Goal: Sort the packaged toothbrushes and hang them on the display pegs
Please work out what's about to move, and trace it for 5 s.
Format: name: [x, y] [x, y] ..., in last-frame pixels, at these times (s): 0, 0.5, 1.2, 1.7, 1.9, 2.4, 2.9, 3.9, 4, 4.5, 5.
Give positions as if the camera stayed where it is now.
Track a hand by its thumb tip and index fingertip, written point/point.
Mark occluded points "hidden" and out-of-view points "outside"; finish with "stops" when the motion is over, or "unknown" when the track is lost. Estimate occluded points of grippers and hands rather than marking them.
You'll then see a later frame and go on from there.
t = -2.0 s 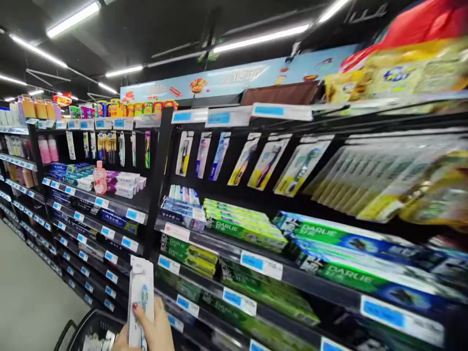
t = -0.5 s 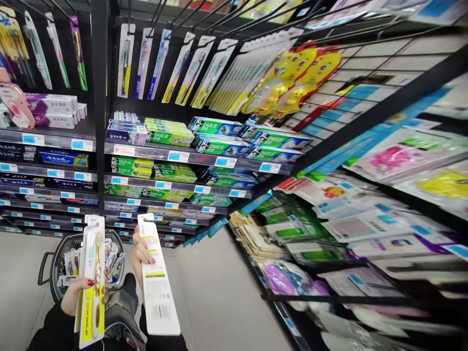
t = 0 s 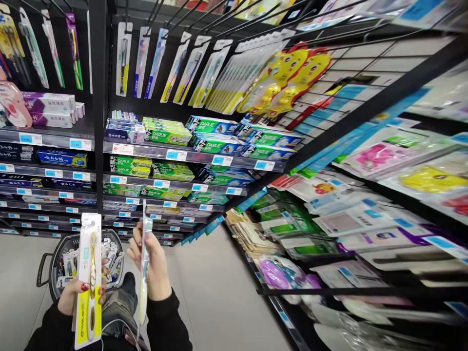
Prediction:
bunch of packaged toothbrushes: [88, 281] [91, 284] [92, 273] [93, 268] [95, 271] [96, 271] [93, 278] [90, 272] [91, 273] stops
teal toothbrush pack: [144, 273] [116, 267] hidden hidden hidden hidden hidden hidden hidden hidden hidden
gold toothbrush pack: [89, 281] [92, 286] [109, 274] [155, 271] [160, 265] [147, 258] [124, 265] [110, 248] [109, 250] [107, 260] [108, 263]
gray-blue toothbrush pack: hidden hidden hidden [91, 274] [93, 277] [92, 277] [95, 284] [105, 279] [118, 272] [158, 271] [154, 260]
left hand: [88, 286]/[107, 264] [89, 299]/[110, 274] [95, 272]/[104, 267] [88, 268]/[105, 257] [90, 271]/[109, 260] [89, 269]/[109, 257] [94, 275]/[111, 265] [93, 267]/[97, 252] [93, 267]/[101, 254] [95, 269]/[103, 255] [94, 271]/[104, 257]
right hand: [142, 234]/[139, 226] [113, 241]/[114, 237] [112, 264]/[110, 259] [146, 244]/[140, 242] [151, 237]/[155, 234] [147, 233]/[142, 226] [119, 249]/[122, 238] [105, 272]/[109, 264] [115, 264]/[116, 259] [152, 254]/[145, 246] [155, 246]/[145, 236]

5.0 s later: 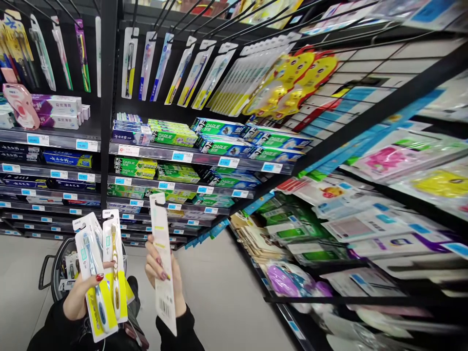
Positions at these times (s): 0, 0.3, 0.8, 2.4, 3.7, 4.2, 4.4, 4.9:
gray-blue toothbrush pack: [163, 263] [128, 264] [123, 267] [124, 277] [112, 267] hidden hidden hidden
right hand: [164, 249]/[153, 238] [123, 255]/[124, 248] [114, 262]/[128, 238] [132, 257]/[129, 261] [126, 247]/[121, 250] [116, 259]/[116, 253] [117, 259]/[124, 242] [112, 257]/[117, 237]

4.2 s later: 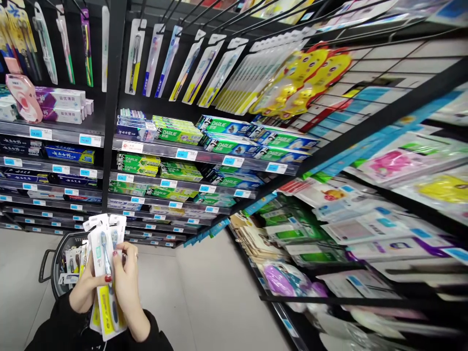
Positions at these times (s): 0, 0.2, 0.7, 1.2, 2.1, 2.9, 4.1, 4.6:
bunch of packaged toothbrushes: [105, 276] [105, 275] [100, 273] [107, 276] [99, 268] [99, 270] [104, 268] [110, 274]
white and yellow toothbrush pack: hidden hidden hidden [106, 280] [103, 277] [136, 246] [114, 266] hidden
left hand: [110, 274]/[103, 243] [110, 276]/[106, 246] [100, 264]/[105, 249] [108, 275]/[113, 248] [96, 246]/[102, 243] [98, 259]/[102, 242] [105, 265]/[108, 245] [103, 261]/[110, 255]
right hand: [118, 255]/[118, 248] [119, 254]/[126, 238] [114, 253]/[119, 233] [122, 250]/[112, 249] [99, 279]/[103, 279] [137, 243]/[145, 238] [122, 253]/[121, 250] [114, 253]/[113, 262]

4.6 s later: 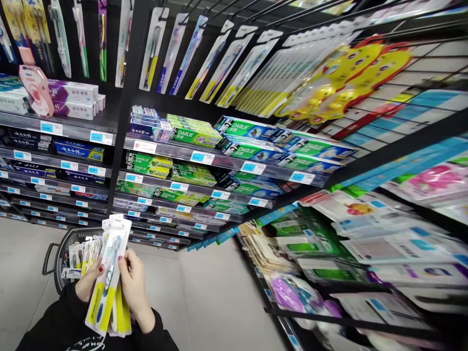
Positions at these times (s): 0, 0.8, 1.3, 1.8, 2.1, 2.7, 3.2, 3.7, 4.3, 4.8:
bunch of packaged toothbrushes: [115, 278] [107, 273] [106, 276] [104, 275] [104, 279] [104, 274] [105, 272] [103, 270] [105, 272] [110, 274]
gold toothbrush pack: hidden hidden hidden hidden hidden [107, 276] [144, 274] [147, 273] [151, 255] [126, 279]
dark blue toothbrush pack: [107, 278] [162, 281] [149, 260] [130, 276] [122, 284] hidden hidden hidden hidden hidden
left hand: [109, 264]/[115, 257] [105, 252]/[109, 249] [105, 254]/[109, 252] [106, 254]/[116, 249] [110, 259]/[119, 255] [110, 258]/[113, 253] [107, 255]/[110, 249] [106, 253]/[109, 249] [107, 254]/[109, 249] [110, 258]/[115, 250]
right hand: [120, 257]/[119, 266] [162, 248]/[152, 245] [155, 246]/[152, 241] [139, 256]/[134, 248] [127, 261]/[122, 255] [113, 269]/[116, 272] [151, 255]/[146, 245] [145, 259]/[148, 261] [158, 245]/[157, 243] [132, 261]/[128, 260]

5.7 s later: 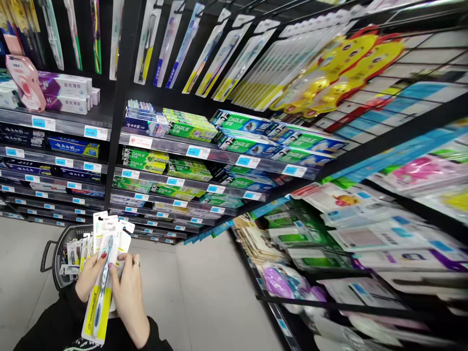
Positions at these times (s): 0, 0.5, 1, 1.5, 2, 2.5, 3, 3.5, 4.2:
bunch of packaged toothbrushes: [108, 273] [102, 269] [101, 266] [99, 268] [104, 269] [107, 277] [108, 275] [109, 276] [106, 272]
blue toothbrush pack: [102, 281] [145, 268] [153, 270] [154, 260] [125, 272] hidden hidden hidden hidden
left hand: [107, 253]/[113, 248] [108, 257]/[107, 244] [105, 255]/[100, 236] [104, 259]/[107, 250] [107, 258]/[109, 247] [109, 276]/[114, 253] [106, 262]/[111, 253] [114, 268]/[104, 246] [110, 261]/[110, 250]
right hand: [115, 263]/[115, 263] [156, 249]/[151, 244] [153, 255]/[148, 252] [154, 246]/[152, 250] [127, 255]/[127, 259] [125, 258]/[118, 261] [121, 260]/[122, 247] [118, 263]/[118, 254] [132, 260]/[128, 260]

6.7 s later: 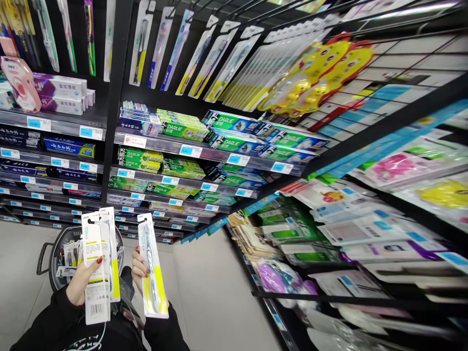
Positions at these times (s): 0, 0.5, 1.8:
bunch of packaged toothbrushes: [99, 266] [100, 267] [106, 275]
light blue toothbrush pack: [152, 266] [151, 252] [119, 257]
left hand: [103, 258]/[105, 247] [104, 259]/[107, 250] [108, 267]/[110, 251]
right hand: [141, 252]/[140, 250] [154, 234]/[141, 232] [113, 264]/[118, 268]

